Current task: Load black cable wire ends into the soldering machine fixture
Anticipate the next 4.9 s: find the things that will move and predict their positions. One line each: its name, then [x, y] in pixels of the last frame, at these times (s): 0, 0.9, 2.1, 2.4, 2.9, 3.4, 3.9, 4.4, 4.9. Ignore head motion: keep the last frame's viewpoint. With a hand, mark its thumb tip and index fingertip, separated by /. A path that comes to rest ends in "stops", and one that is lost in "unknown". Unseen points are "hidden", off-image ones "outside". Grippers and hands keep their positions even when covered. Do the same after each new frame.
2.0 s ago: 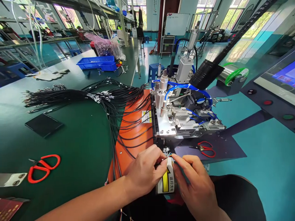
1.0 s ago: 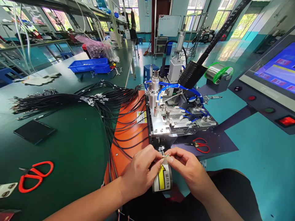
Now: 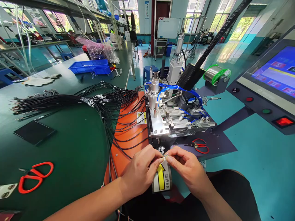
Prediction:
black cable with colored wire ends: [164, 157] [164, 157] [163, 148] stops
left hand: [160, 160]/[162, 162] [161, 161]/[163, 162] [154, 153]/[163, 150] [155, 153]/[161, 150] stops
right hand: [167, 156]/[165, 159] [169, 157]/[167, 161] [168, 146]/[167, 152] stops

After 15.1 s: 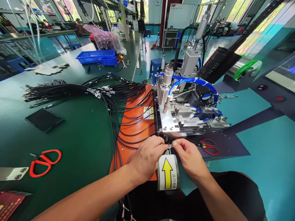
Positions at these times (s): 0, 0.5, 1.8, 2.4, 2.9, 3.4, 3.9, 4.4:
left hand: [163, 151]/[168, 150] [164, 150]/[169, 150] [163, 150]/[169, 149] [157, 149]/[160, 151] [155, 149]/[159, 152] [157, 153]/[156, 156] [167, 163]/[173, 162] [156, 166]/[163, 163]

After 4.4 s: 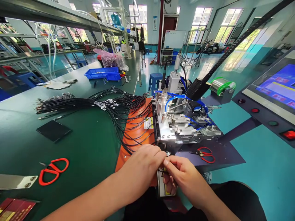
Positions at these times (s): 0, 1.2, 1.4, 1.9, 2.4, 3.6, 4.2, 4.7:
black cable with colored wire ends: [164, 167] [172, 159] stops
left hand: [156, 171]/[163, 168] [168, 162]/[170, 164] [168, 162]/[169, 165] [167, 161]/[167, 165] [167, 161]/[167, 165] [167, 161]/[166, 166] [167, 161]/[166, 166] [167, 161]/[168, 164]
right hand: [164, 161]/[164, 175] [178, 165]/[174, 163] [178, 167]/[174, 163] [183, 167]/[179, 158] [173, 164]/[170, 164] [177, 155]/[172, 158] [178, 155]/[172, 156] [178, 160]/[174, 157]

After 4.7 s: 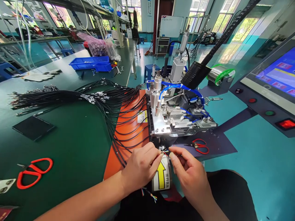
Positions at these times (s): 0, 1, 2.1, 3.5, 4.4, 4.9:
left hand: [161, 155]/[162, 159] [161, 156]/[162, 159] [162, 155]/[160, 159] [155, 154]/[163, 149] [156, 152]/[162, 149] [156, 152]/[162, 150]
right hand: [172, 155]/[169, 151] [168, 150]/[167, 153] [167, 152]/[167, 158] [167, 144]/[166, 149] stops

